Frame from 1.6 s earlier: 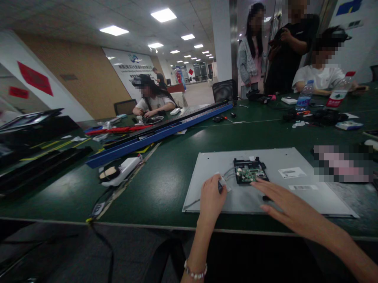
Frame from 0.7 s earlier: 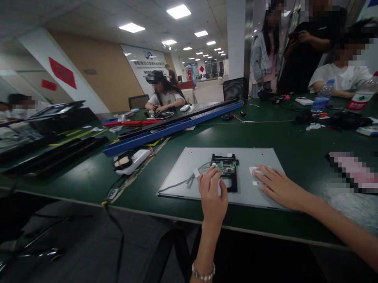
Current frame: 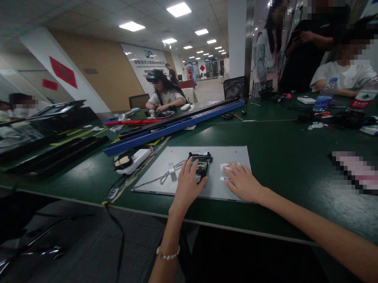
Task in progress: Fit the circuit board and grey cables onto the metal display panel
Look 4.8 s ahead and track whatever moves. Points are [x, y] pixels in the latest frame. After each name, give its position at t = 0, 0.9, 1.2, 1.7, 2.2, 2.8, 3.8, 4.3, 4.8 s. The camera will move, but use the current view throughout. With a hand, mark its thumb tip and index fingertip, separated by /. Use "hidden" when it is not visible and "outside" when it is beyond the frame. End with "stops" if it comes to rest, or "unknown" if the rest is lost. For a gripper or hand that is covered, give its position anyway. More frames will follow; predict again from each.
grey metal display panel: [200, 171] [200, 170] [200, 170] [200, 170] [200, 170] [200, 170] [219, 178] [244, 183] [255, 186]
green circuit board in black bracket: [201, 164] [194, 157] stops
long white tape strip: [172, 171] [172, 171] [176, 169] [184, 134] [187, 140] stops
left hand: [205, 176]/[199, 161] [197, 160]/[191, 155] [171, 169]/[175, 164] [184, 140]/[187, 138] [196, 147]/[198, 144] [186, 146]/[187, 140] [167, 155]/[168, 154] [185, 161]/[186, 157] [193, 162]/[193, 160]

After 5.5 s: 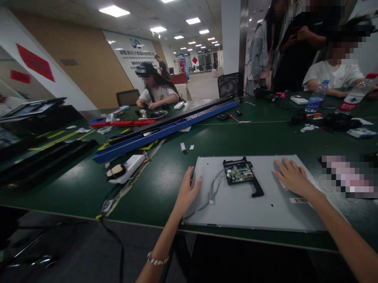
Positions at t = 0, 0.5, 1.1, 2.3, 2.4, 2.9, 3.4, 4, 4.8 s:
green circuit board in black bracket: [239, 173] [240, 172] [253, 184] [253, 182] [253, 182] [253, 182] [255, 182] [256, 184] [259, 186]
small white tape piece: [192, 147] [192, 147] [192, 147] hidden hidden [255, 162] [260, 166] [259, 167] [258, 169]
left hand: [200, 180]/[195, 167] [233, 185]/[230, 155] [244, 197]/[241, 164] [200, 148]/[203, 150] [210, 151]/[214, 152] [248, 166]/[254, 163] [248, 200]/[250, 166] [248, 197]/[251, 164] [244, 190]/[242, 159]
right hand: [275, 173]/[276, 163] [275, 173]/[277, 163] [277, 172]/[278, 163] [278, 173]/[279, 164] [278, 171]/[278, 161] [254, 166]/[249, 164] [262, 165]/[256, 164] [260, 170]/[255, 172] [272, 171]/[264, 165]

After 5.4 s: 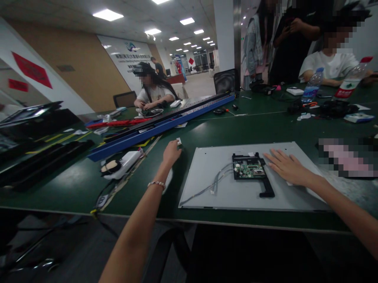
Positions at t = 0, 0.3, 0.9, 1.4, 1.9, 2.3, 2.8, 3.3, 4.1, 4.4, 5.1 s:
grey metal display panel: [253, 175] [253, 175] [253, 175] [253, 175] [253, 175] [253, 175] [253, 175] [253, 175] [253, 174] [242, 173] [200, 170]
grey cables: [215, 182] [215, 182] [215, 182] [215, 182] [215, 182] [218, 179] [223, 176] [157, 154] stops
long white tape strip: [179, 142] [179, 139] hidden hidden hidden [227, 163] [221, 180] [219, 175] [163, 172] stops
left hand: [180, 149]/[179, 141] [178, 143]/[180, 143] [207, 167]/[212, 162] [226, 187]/[233, 179] [224, 187]/[230, 175] [216, 186]/[215, 173] [217, 184]/[222, 173] [220, 184]/[224, 177] [218, 177]/[217, 167] [213, 179]/[210, 169] [211, 182]/[210, 172]

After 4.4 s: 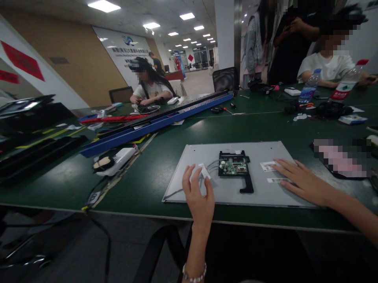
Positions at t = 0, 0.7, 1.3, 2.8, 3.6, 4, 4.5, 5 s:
grey metal display panel: [236, 173] [194, 169] [185, 169] [183, 166] [183, 166] [183, 166] [183, 166] [190, 169]
green circuit board in black bracket: [233, 165] [233, 165] [184, 162] [177, 150] stops
long white tape strip: [204, 172] [204, 172] [204, 172] [151, 138] [179, 133] stops
small white tape piece: [238, 153] [238, 153] [238, 153] hidden hidden [183, 136] stops
left hand: [205, 179]/[203, 169] [204, 181]/[203, 171] [195, 176]/[180, 159] [151, 140]/[153, 139] [177, 138]/[182, 136] [183, 140]/[186, 136] [161, 145]/[161, 140] [145, 153]/[146, 153]
right hand: [282, 184]/[272, 166] [225, 178]/[221, 164] [214, 176]/[211, 165] stops

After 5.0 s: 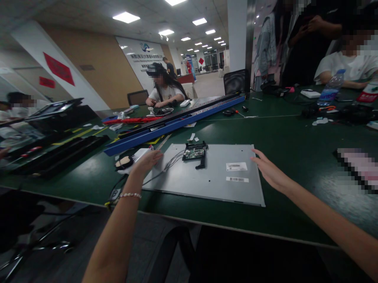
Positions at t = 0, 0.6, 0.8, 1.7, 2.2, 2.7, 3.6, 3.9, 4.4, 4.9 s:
grey metal display panel: [206, 171] [225, 176] [231, 177] [263, 177] stops
green circuit board in black bracket: [195, 152] [195, 152] [195, 152] [195, 152] [195, 152] [244, 157] [260, 169] stops
small white tape piece: [196, 139] [196, 139] [196, 139] [196, 139] [196, 139] [196, 139] [196, 139] [197, 139] [198, 138] [232, 137]
left hand: [161, 153]/[162, 152] [167, 155]/[172, 152] [171, 155]/[175, 152] [200, 158]/[199, 153] [224, 165]/[216, 145] [240, 167]/[235, 142] [244, 166]/[243, 147] [206, 141]/[206, 137] [196, 137]/[196, 139] [228, 138]/[229, 139]
right hand: [252, 159]/[249, 147] [291, 154]/[282, 150] [300, 154]/[290, 149] [305, 162]/[307, 154] [285, 165]/[286, 153] [267, 159]/[265, 150] [269, 172]/[263, 150] [270, 165]/[264, 149] [270, 158]/[264, 145] [265, 167]/[261, 148]

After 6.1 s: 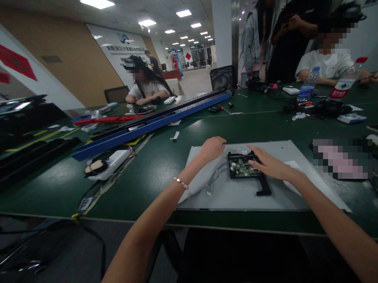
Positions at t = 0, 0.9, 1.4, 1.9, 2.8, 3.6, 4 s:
long white tape strip: [176, 136] [175, 132] [203, 160] [207, 186] [213, 172] [214, 176] [218, 180]
left hand: [224, 145]/[226, 144] [171, 136]/[172, 136] [201, 173]/[208, 172] [218, 199]/[225, 188] [212, 189]/[220, 179] [217, 186]/[218, 176] [218, 185]/[218, 174]
right hand: [250, 163]/[246, 145] [249, 159]/[244, 149] [236, 175]/[228, 162] [225, 194]/[215, 186] [225, 185]/[217, 187] [223, 219]/[217, 194] [226, 218]/[221, 196]

